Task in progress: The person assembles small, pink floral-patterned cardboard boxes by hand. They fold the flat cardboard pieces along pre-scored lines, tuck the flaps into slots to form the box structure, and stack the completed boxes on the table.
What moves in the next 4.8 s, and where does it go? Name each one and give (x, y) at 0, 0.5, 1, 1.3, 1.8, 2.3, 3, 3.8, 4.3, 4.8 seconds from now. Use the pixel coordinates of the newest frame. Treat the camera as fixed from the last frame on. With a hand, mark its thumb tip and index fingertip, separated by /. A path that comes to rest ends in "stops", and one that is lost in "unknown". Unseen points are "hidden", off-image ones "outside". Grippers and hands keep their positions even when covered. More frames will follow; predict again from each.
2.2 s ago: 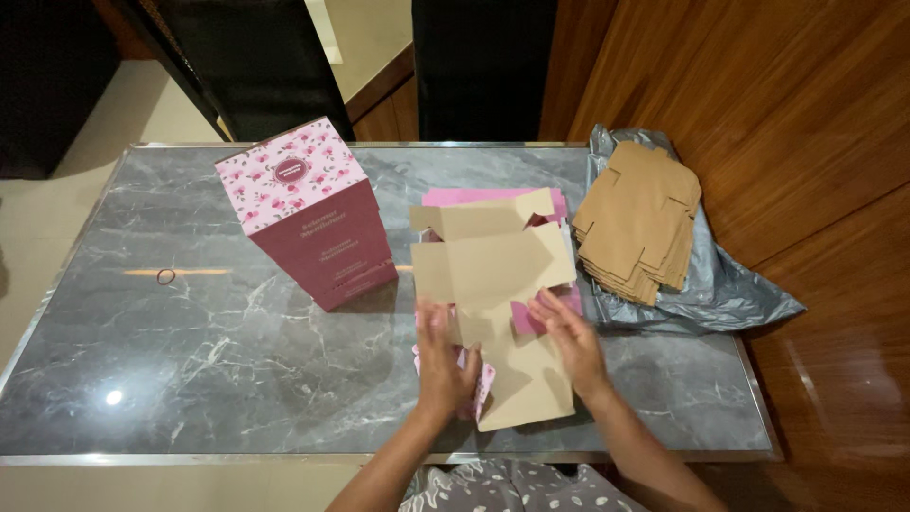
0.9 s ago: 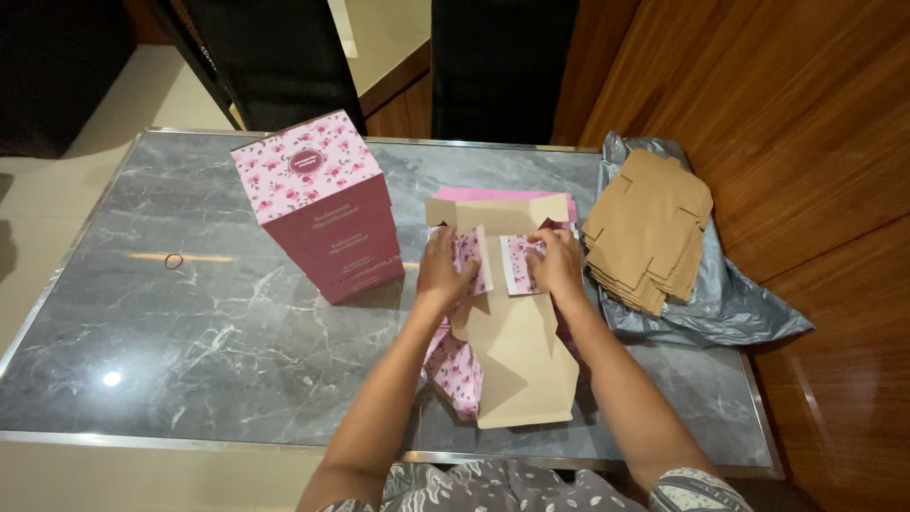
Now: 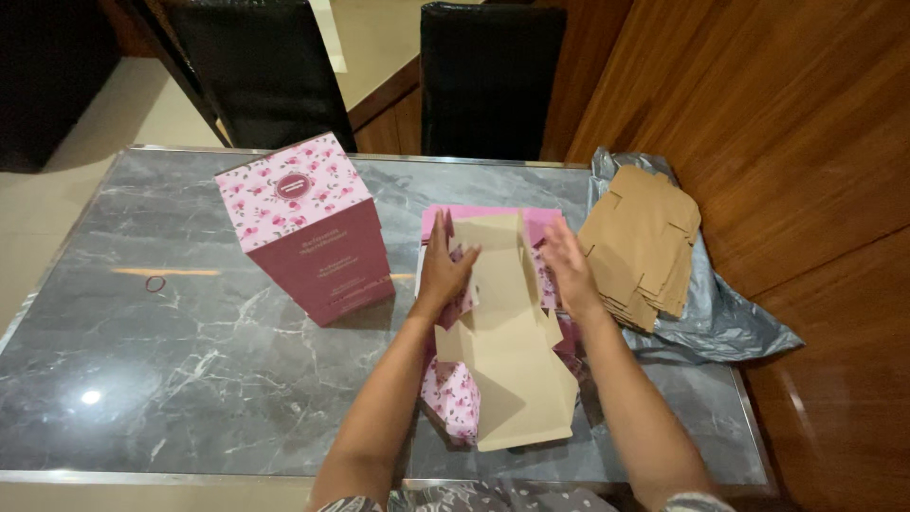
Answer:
pink floral folding box: (500, 316) (498, 322) (504, 345) (529, 356) (508, 338) (553, 351) (539, 360) (516, 367) (524, 340) (519, 335)
left hand: (477, 250)/(437, 209) (463, 247)/(428, 208) (444, 279)/(414, 248) (461, 375)/(422, 313) (433, 383)/(434, 363) (496, 426)/(494, 401) (453, 300)/(454, 290) (415, 390)/(404, 344) (460, 399)/(461, 374) (550, 363)/(568, 317)
right hand: (546, 249)/(555, 220) (565, 433)/(591, 365) (591, 397)/(591, 358) (616, 341)/(620, 313) (543, 291)/(539, 258) (527, 400)/(523, 369) (522, 329)/(528, 281) (561, 413)/(578, 370) (600, 349)/(612, 319) (558, 468)/(576, 439)

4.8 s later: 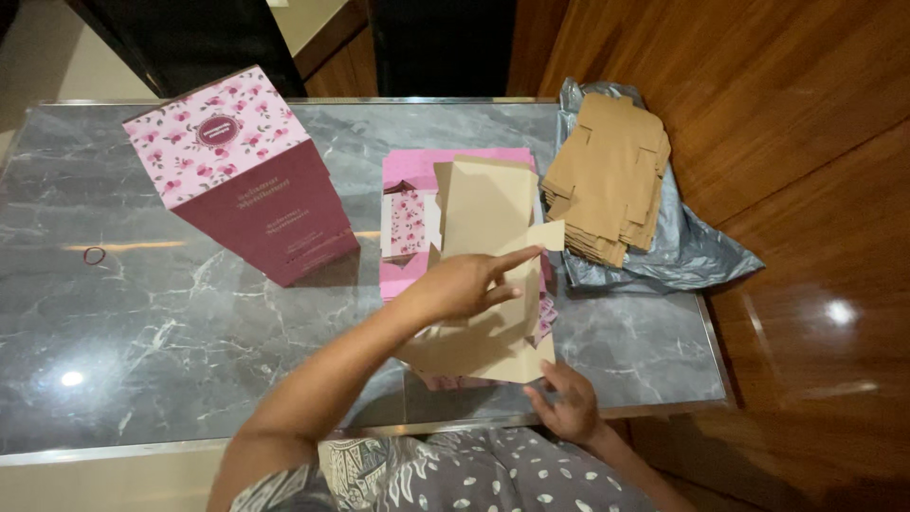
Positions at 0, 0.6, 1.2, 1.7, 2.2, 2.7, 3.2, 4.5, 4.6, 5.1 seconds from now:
pink floral folding box: (486, 270) (480, 235) (464, 232) (461, 225) (453, 226) (452, 222) (461, 228) (473, 228) (473, 225) (477, 234)
left hand: (517, 294)/(533, 247) (514, 246)/(479, 186) (516, 256)/(516, 241) (522, 252)/(519, 226) (388, 259)/(401, 225) (441, 269)/(427, 239) (468, 264)/(460, 260) (441, 276)/(449, 264) (463, 283)/(470, 271) (489, 269)/(493, 257)
right hand: (531, 392)/(546, 363) (570, 300)/(567, 292) (554, 296)/(552, 292) (544, 284)/(542, 272) (502, 335)/(501, 318) (472, 325)/(470, 319) (519, 296)/(529, 295) (529, 279)/(530, 268) (528, 275)/(527, 267) (527, 264)/(536, 254)

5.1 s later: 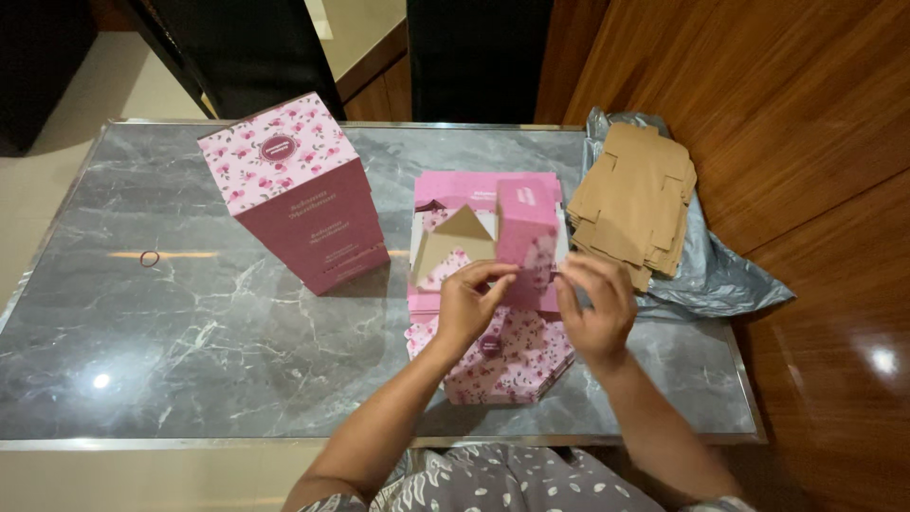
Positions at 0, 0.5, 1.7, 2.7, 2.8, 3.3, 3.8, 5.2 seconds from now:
pink floral folding box: (500, 245) (507, 249) (502, 274) (504, 275) (504, 278) (538, 301) (514, 305) (516, 260)
left hand: (511, 279)/(515, 269) (510, 276)/(514, 288) (503, 280)/(500, 287) (503, 266)/(497, 296) (508, 279)/(502, 306) (445, 274)/(476, 254) (444, 327)/(479, 292) (477, 297)/(473, 288)
right hand: (549, 275)/(557, 265) (517, 304)/(542, 278) (528, 313)/(533, 284) (527, 310)/(539, 278) (532, 304)/(544, 276) (580, 268)/(569, 256) (596, 267)/(589, 256) (539, 293)/(558, 275)

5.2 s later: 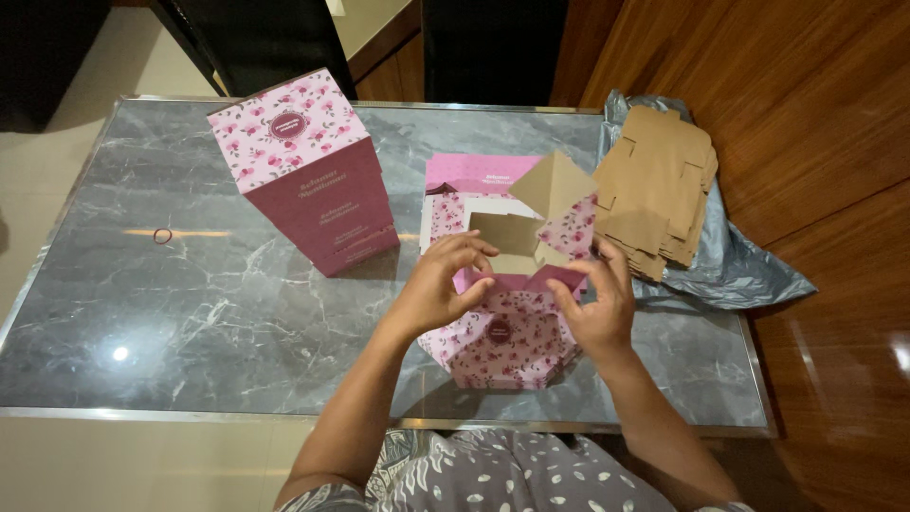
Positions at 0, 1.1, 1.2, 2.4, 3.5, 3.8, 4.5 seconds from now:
pink floral folding box: (529, 249) (508, 312) (504, 307) (493, 295) (504, 299) (534, 277) (481, 275)
left hand: (489, 285)/(484, 276) (436, 293)/(450, 284) (447, 284)/(458, 280) (452, 291)/(447, 266) (464, 304)/(438, 260) (491, 324)/(458, 240) (446, 316)/(418, 232)
right hand: (551, 282)/(572, 265) (537, 315)/(539, 249) (525, 316)/(528, 261) (524, 303)/(546, 263) (535, 312)/(558, 270) (567, 304)/(597, 271) (517, 331)/(542, 307)

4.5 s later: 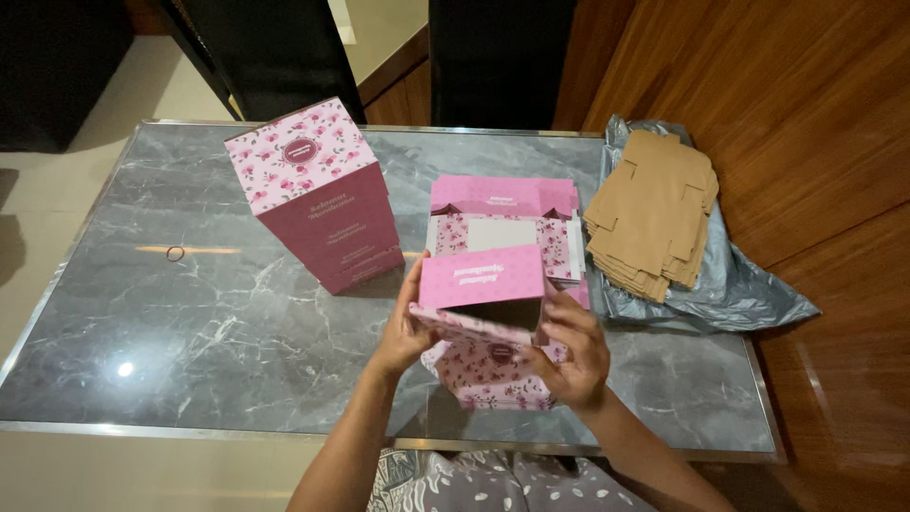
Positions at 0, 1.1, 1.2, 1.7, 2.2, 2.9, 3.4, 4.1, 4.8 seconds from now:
pink floral folding box: (483, 296) (492, 287) (495, 286) (506, 285) (512, 287) (511, 288) (514, 286) (476, 296) (353, 168)
left hand: (449, 336)/(422, 253) (450, 287)/(438, 245) (451, 286)/(438, 247) (468, 289)/(449, 249) (478, 302)/(454, 256) (469, 320)/(450, 251) (480, 320)/(467, 264) (427, 276)/(428, 254) (307, 279)/(221, 180)
right hand: (519, 352)/(544, 328) (534, 304)/(541, 279) (536, 302)/(541, 279) (543, 298)/(555, 270) (554, 301)/(571, 295) (548, 296)/(565, 282) (536, 311)/(562, 269) (530, 304)/(540, 250) (453, 160)/(416, 141)

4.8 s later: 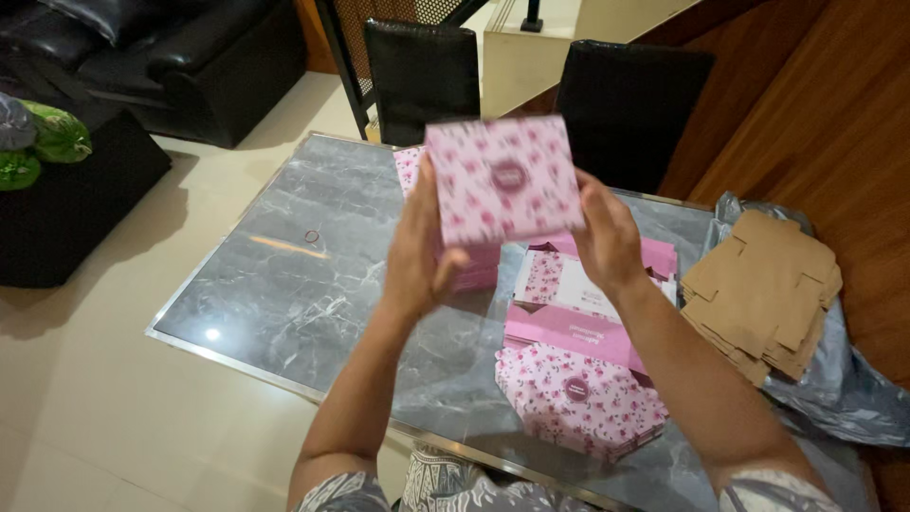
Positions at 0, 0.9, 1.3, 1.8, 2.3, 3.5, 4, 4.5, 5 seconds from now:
pink floral folding box: (503, 181) (448, 151) (443, 151) (451, 151) (467, 89) (476, 82) stops
stack of pink floral boxes: (462, 256) (462, 256) (462, 256) (459, 244) (467, 186) (476, 156) stops
flat pink floral box blank: (586, 336) (586, 336) (586, 336) (586, 336) (586, 336) (586, 336) (590, 335) (588, 338) (650, 317)
left hand: (462, 250)/(420, 164) (417, 189)/(382, 146) (414, 246)/(372, 213) (437, 290)/(424, 255) (445, 229)/(443, 215) (457, 223)/(415, 200) (521, 341)/(510, 305) (512, 340)/(511, 316) (502, 327)/(500, 305)
right hand: (592, 188)/(557, 171) (526, 145)/(496, 130) (552, 178)/(543, 159) (504, 296)/(496, 271) (496, 242)/(492, 213) (527, 238)/(534, 215) (578, 405)/(586, 360) (572, 445)/(564, 412) (735, 361)/(728, 371)

